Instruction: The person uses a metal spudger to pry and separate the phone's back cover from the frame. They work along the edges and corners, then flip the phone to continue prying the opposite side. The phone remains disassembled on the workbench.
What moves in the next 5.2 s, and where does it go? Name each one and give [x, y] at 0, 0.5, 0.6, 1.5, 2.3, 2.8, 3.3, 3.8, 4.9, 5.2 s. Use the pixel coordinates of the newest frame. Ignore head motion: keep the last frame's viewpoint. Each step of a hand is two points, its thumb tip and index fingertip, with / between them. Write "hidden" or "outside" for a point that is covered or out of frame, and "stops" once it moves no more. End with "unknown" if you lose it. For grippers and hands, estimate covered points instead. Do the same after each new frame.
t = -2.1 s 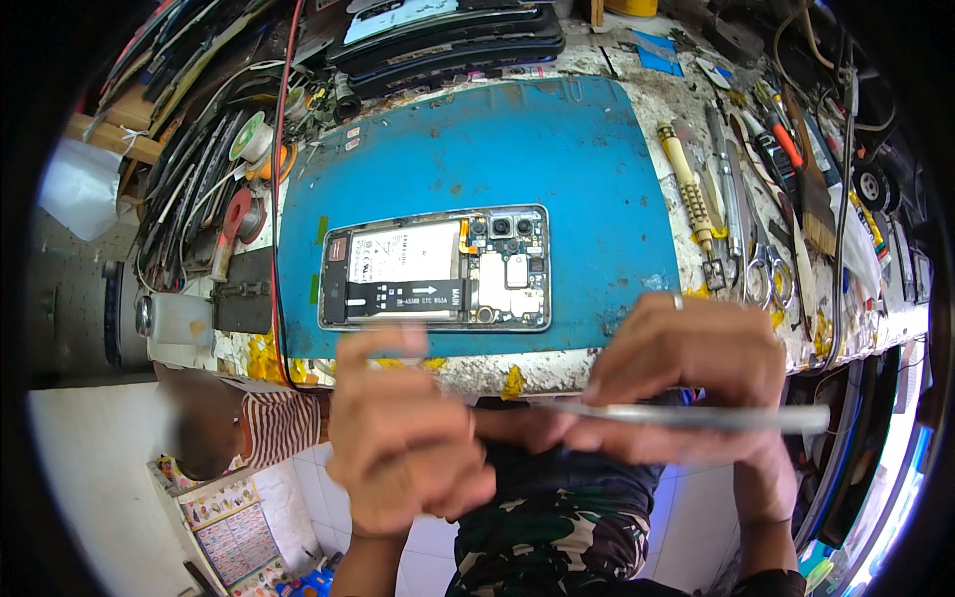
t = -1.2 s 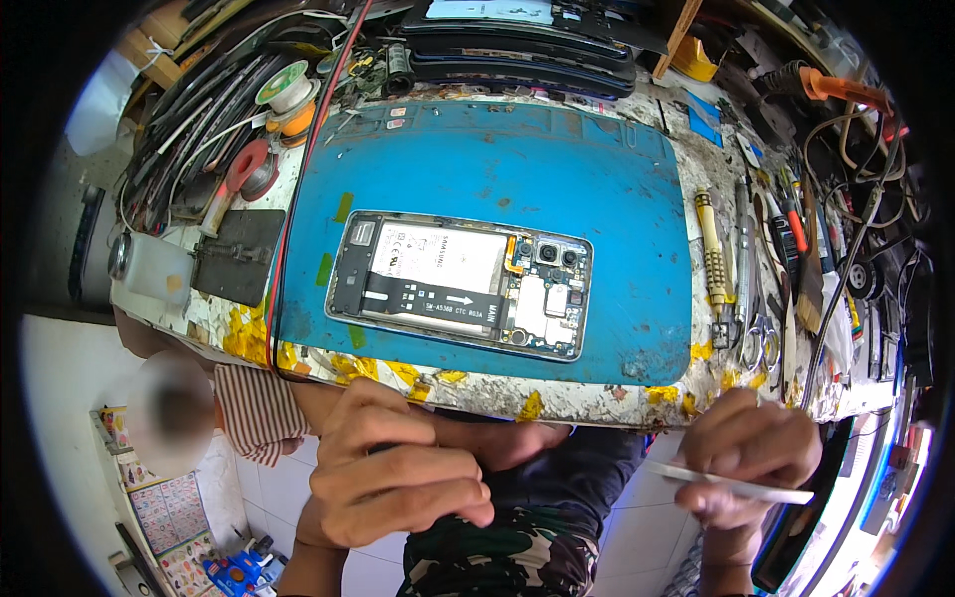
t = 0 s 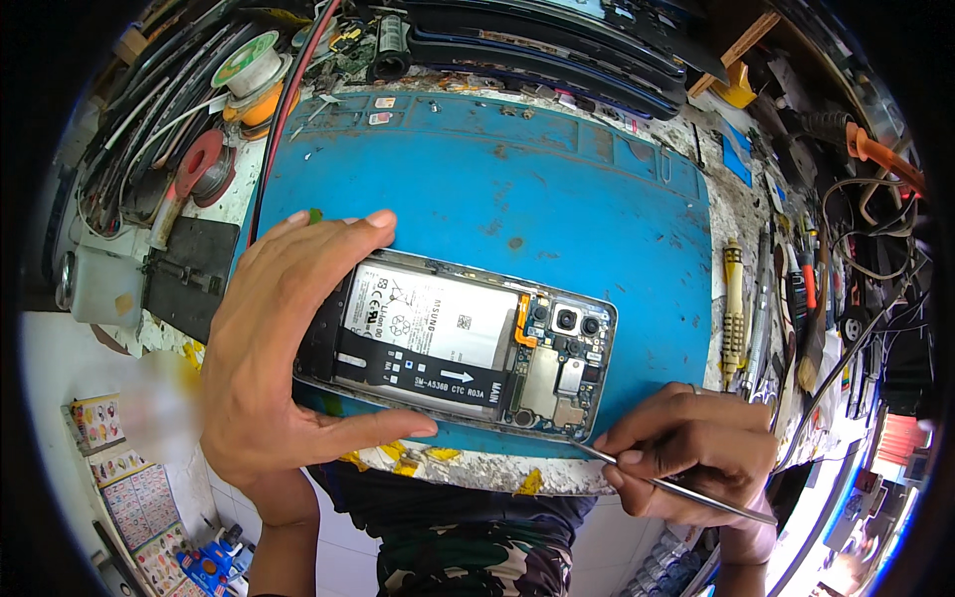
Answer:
metal tweezers used as a pry tool: [675, 488] [663, 492] [670, 493] [637, 501] [671, 496] [658, 497] [638, 494] [599, 495] [546, 488] [581, 500]
left hand: [414, 428]/[368, 212] [417, 435]/[366, 209] [418, 436]/[363, 210] [419, 425]/[379, 209] [416, 420]/[386, 214] [418, 419]/[386, 209] [417, 415]/[392, 205] [412, 406]/[390, 205] [385, 397]/[376, 186] [388, 397]/[380, 184]
right hand: [600, 469]/[637, 475] [597, 468]/[630, 476] [600, 468]/[635, 478] [563, 479]/[595, 472] [598, 472]/[631, 476] [583, 467]/[617, 475] [569, 468]/[602, 472] [533, 461]/[556, 474] [480, 447]/[503, 460] [509, 455]/[536, 468]

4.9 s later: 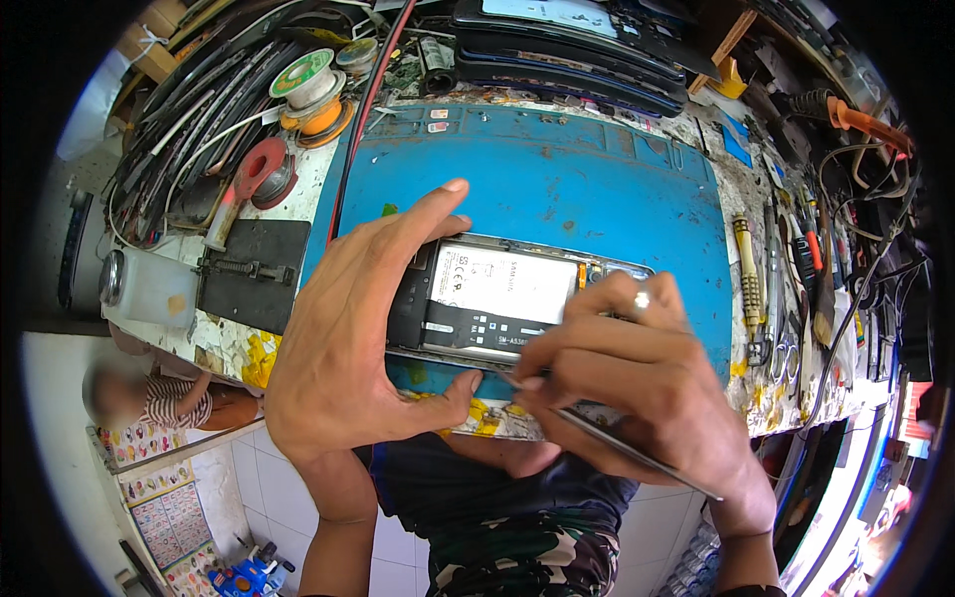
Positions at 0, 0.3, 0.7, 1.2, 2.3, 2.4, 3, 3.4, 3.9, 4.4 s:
metal tweezers used as a pry tool: [609, 439] [641, 445] [614, 445] [594, 438] [725, 429] [722, 431] [719, 464] [668, 544] [688, 539] [724, 336]
left hand: [454, 373]/[454, 179] [457, 372]/[457, 178] [449, 371]/[456, 178] [426, 372]/[439, 174] [460, 376]/[427, 186] [460, 378]/[426, 187] [517, 437]/[495, 348] [576, 541]/[565, 531] [573, 560]/[552, 535] [502, 471]/[463, 355]
right hand: [545, 410]/[571, 414] [573, 413]/[601, 418] [533, 410]/[566, 414] [509, 403]/[539, 399] [659, 420]/[688, 416] [659, 420]/[687, 417] [652, 465]/[687, 454] [627, 554]/[655, 542] outside/[673, 559] [639, 389]/[701, 322]

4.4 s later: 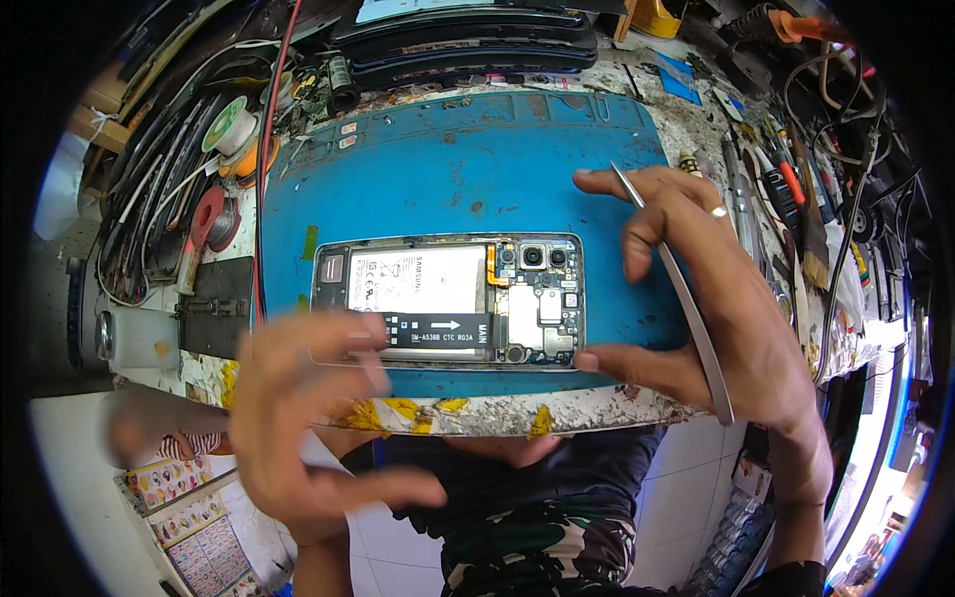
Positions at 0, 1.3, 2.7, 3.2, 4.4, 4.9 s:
metal tweezers used as a pry tool: [685, 296] [647, 264] [628, 260] [656, 251] [646, 253] [588, 271]
left hand: [452, 469]/[375, 358] [395, 393]/[322, 215] [400, 382]/[322, 204] stops
right hand: [598, 369]/[649, 284] [589, 372]/[592, 252] [576, 366]/[576, 238] [588, 353]/[587, 227] [579, 356]/[590, 228] [544, 356]/[554, 233]

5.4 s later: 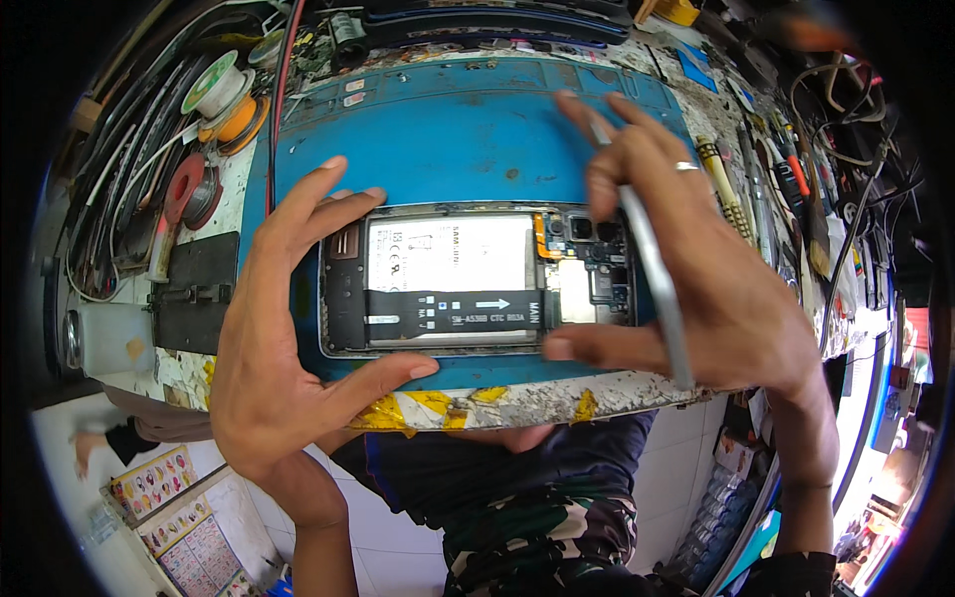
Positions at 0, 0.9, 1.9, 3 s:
metal tweezers used as a pry tool: [654, 257] [627, 262] [622, 261] [588, 257]
left hand: [421, 373]/[328, 155] [432, 375]/[340, 160] [433, 412]/[397, 202] [403, 390]/[377, 222]
right hand: [567, 336]/[589, 206] [541, 340]/[576, 223] [521, 331]/[562, 201] [494, 355]/[541, 219]

